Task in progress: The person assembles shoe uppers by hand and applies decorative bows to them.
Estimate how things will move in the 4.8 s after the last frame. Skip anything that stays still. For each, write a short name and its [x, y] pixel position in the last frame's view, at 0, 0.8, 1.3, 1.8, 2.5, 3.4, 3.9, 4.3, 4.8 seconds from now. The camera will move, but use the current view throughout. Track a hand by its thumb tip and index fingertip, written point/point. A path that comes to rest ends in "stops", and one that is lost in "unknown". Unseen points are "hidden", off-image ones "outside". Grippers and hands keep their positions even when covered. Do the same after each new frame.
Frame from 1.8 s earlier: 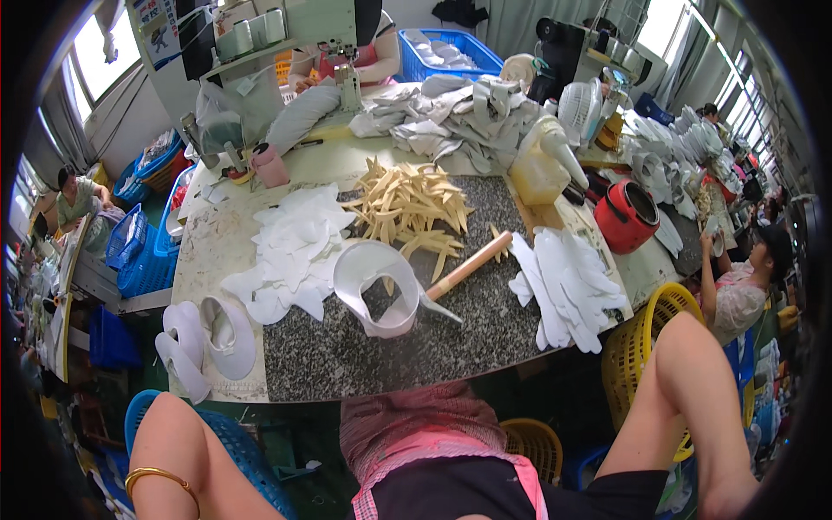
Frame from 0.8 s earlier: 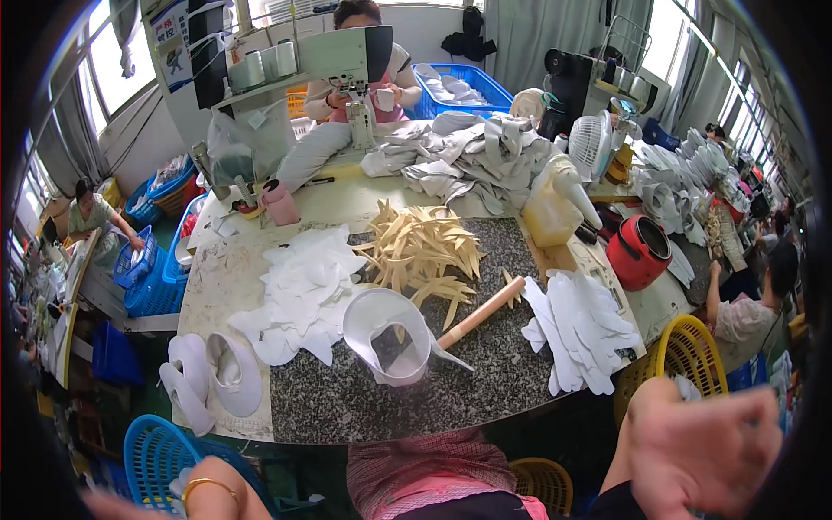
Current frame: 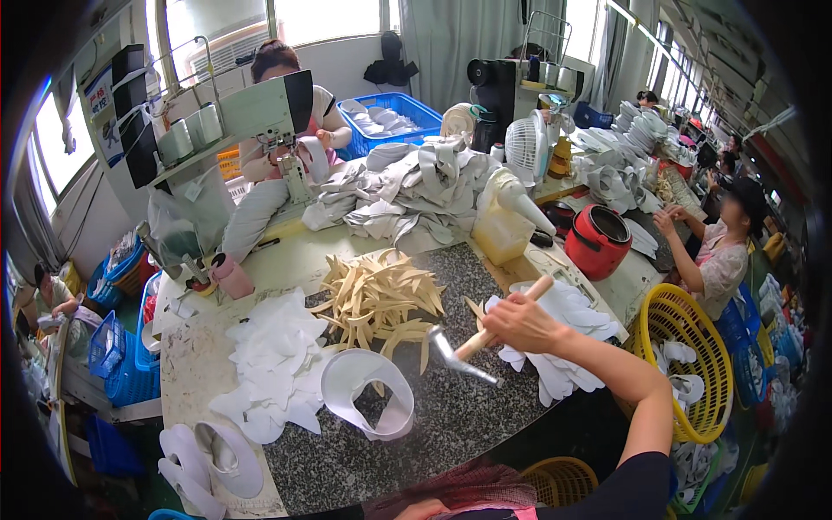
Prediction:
wooden-handled hammer: [486, 335] [488, 263] [495, 265] stops
white shoe upper with sparkly bow: [368, 394] [368, 394] [372, 390] [388, 438] [392, 455] [379, 442] [396, 438] [404, 416] [394, 414]
left hand: [443, 517]/[451, 510] [432, 519]/[423, 510] [409, 490]/[403, 486] [411, 510]/[414, 503] [373, 468]/[378, 450] [391, 464]/[388, 453] [428, 460]/[414, 435] [409, 427]/[413, 418] [417, 456]/[409, 443]
right hand: [492, 342]/[495, 330] [496, 264]/[498, 253] [407, 436]/[392, 420] [428, 460]/[407, 454] [435, 463]/[412, 458] [421, 466]/[424, 459] [427, 427]/[428, 438] [435, 407]/[434, 415] [463, 411]/[457, 394]

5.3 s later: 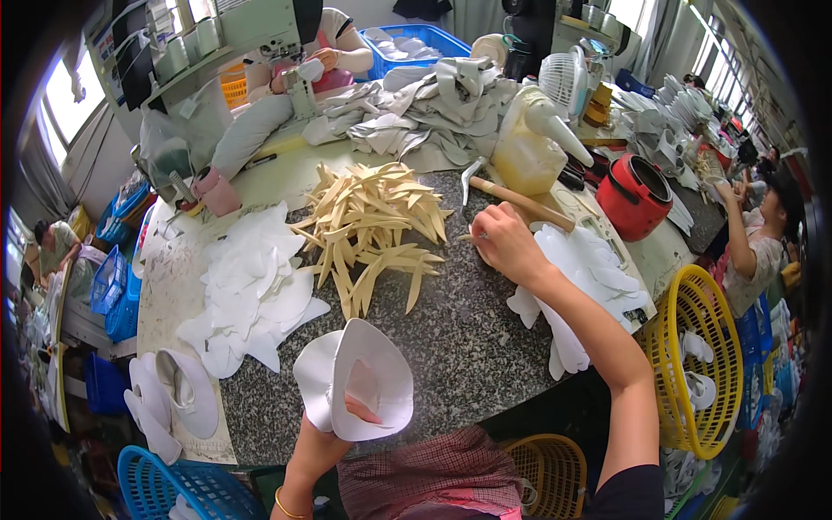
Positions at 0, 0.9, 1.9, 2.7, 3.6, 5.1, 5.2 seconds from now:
white shoe upper with sparkly bow: [354, 381] [360, 413] [370, 411] [362, 397] [351, 441] stops
tan curved reinforcement strip: [467, 237] [452, 336] hidden hidden hidden hidden hidden
left hand: [363, 427]/[370, 419] [360, 442]/[364, 430] [359, 436]/[362, 418] [359, 435]/[365, 409] [356, 458]/[352, 437] [324, 428]/[328, 419] [328, 426]/[327, 417]
right hand: [475, 238]/[480, 234] [459, 328]/[460, 321] [385, 413]/[385, 403] [392, 398]/[381, 392] [387, 427]/[387, 422] [396, 451]/[386, 437] [396, 452]/[384, 436]

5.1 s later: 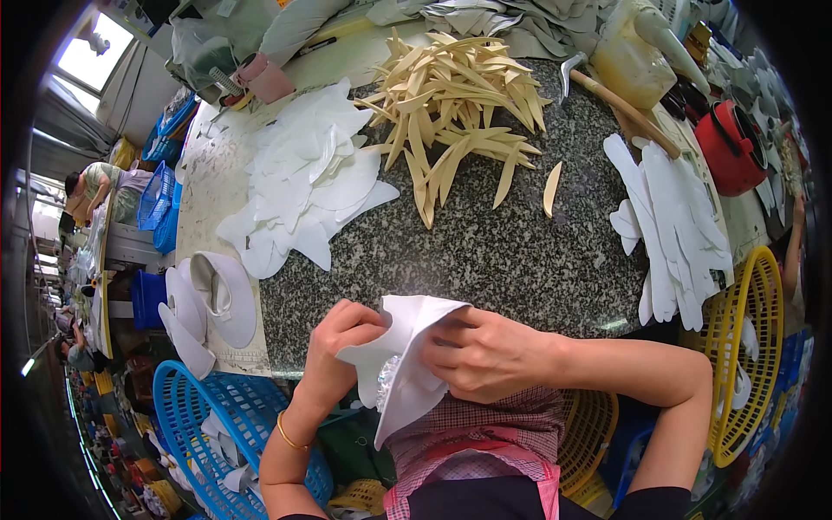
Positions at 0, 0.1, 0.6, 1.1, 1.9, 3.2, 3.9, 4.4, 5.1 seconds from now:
white shoe upper with sparkly bow: [403, 361] [405, 361] [406, 363] [396, 371] [391, 326] [436, 299] [411, 322] [409, 315] [416, 308]
left hand: [376, 339]/[382, 329] [380, 337]/[381, 327] [346, 366]/[337, 359] [349, 356]/[353, 352] [353, 363]/[361, 353] [443, 424]/[443, 340] [409, 387]/[430, 335] [407, 384]/[427, 333] [436, 380]/[436, 348]
right hand: [455, 377]/[446, 358] [456, 377]/[445, 357] [453, 378]/[441, 357] [444, 368]/[432, 358] [419, 395]/[419, 375] [513, 303]/[461, 297] [422, 359]/[428, 339] [441, 389]/[442, 360] [466, 386]/[470, 359]

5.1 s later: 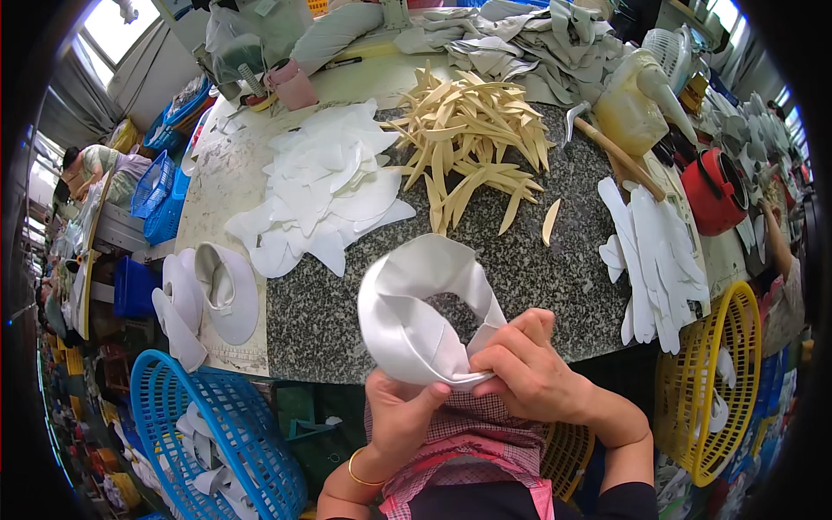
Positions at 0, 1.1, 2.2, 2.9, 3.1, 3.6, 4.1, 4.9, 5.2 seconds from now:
white shoe upper with sparkly bow: [429, 315] [417, 313] [442, 318] [442, 326] [445, 328] [447, 322] [449, 319] [446, 327] [442, 324]
left hand: [445, 380]/[444, 353] [441, 367]/[433, 342] [466, 368]/[458, 351] [462, 374]/[444, 343] [472, 378]/[457, 344] [479, 377]/[462, 335] [481, 371]/[453, 328] [475, 376]/[447, 337] [476, 374]/[450, 337]
right hand: [470, 389]/[475, 364] [463, 369]/[466, 349] [482, 372]/[481, 347] [495, 367]/[499, 352] [493, 352]/[475, 318] [481, 352]/[484, 327] [495, 371]/[498, 349] [499, 369]/[505, 355] [493, 370]/[497, 359]

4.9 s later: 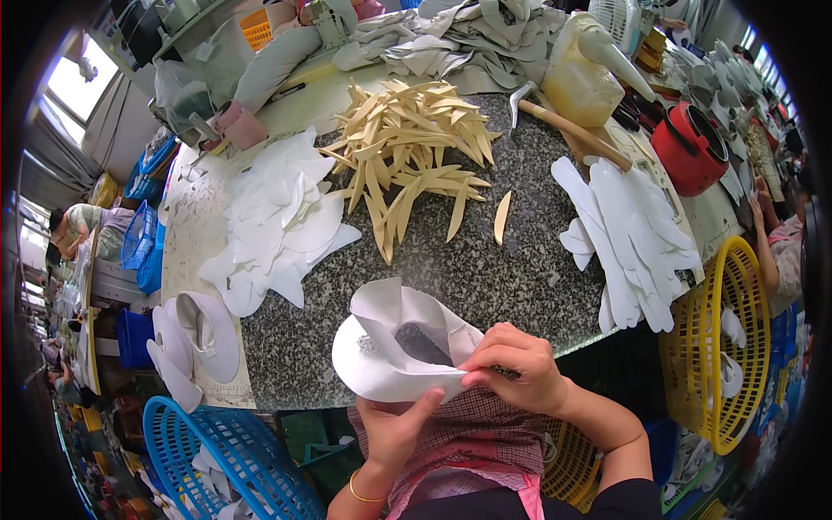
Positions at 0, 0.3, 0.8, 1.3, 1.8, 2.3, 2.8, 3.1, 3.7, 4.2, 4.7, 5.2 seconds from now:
white shoe upper with sparkly bow: [403, 344] [399, 342] [406, 342] [414, 342] [400, 332] [396, 327] [397, 330] [395, 338] [392, 329] [401, 325] [411, 319] [412, 318]
left hand: [440, 390]/[408, 353] [441, 388]/[411, 353] [450, 392]/[424, 357] [443, 394]/[415, 345] [436, 380]/[418, 342] [434, 377]/[413, 337] [409, 383]/[402, 355] [410, 379]/[402, 359] [410, 383]/[397, 345] [415, 378]/[393, 335] [422, 373]/[415, 343] [437, 373]/[422, 350]
right hand: [464, 381]/[467, 366] [459, 382]/[460, 370] [464, 380]/[458, 370] [474, 376]/[475, 368] [450, 373]/[445, 361] [440, 365]/[439, 353] [442, 370]/[440, 354] [430, 380]/[428, 360] [430, 388]/[423, 361] [427, 381]/[425, 355] [425, 337]/[431, 295] [433, 364]/[434, 348]

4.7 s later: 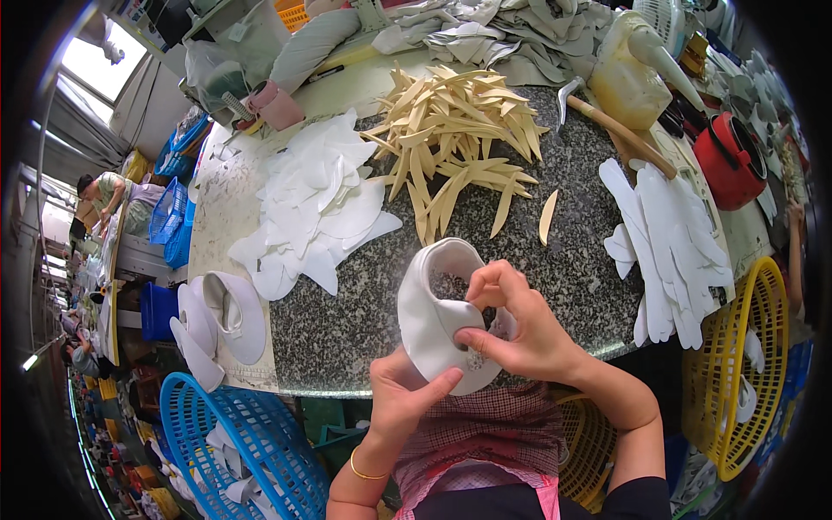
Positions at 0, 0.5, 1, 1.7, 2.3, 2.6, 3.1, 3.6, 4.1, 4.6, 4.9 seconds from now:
white shoe upper with sparkly bow: [447, 317] [448, 316] [450, 330] [440, 333] [433, 339] [430, 342] [449, 332] [450, 332] [446, 333] [463, 332] [510, 307]
left hand: [454, 373]/[449, 341] [468, 373]/[455, 348] [438, 380]/[436, 351] [437, 377]/[419, 331] [417, 382]/[409, 344] [421, 387]/[404, 349] [429, 395]/[430, 354] [435, 397]/[440, 340] [412, 382]/[421, 335] [437, 394]/[438, 362] [435, 452]/[432, 439]
right hand: [461, 337]/[471, 295] [466, 365]/[468, 348] [477, 369]/[477, 359] [454, 332]/[478, 297] [450, 382]/[452, 362] [448, 389]/[452, 371] [476, 379]/[479, 365] [432, 365]/[442, 345] [445, 380]/[447, 363] [463, 386]/[465, 374] [500, 360]/[507, 348]

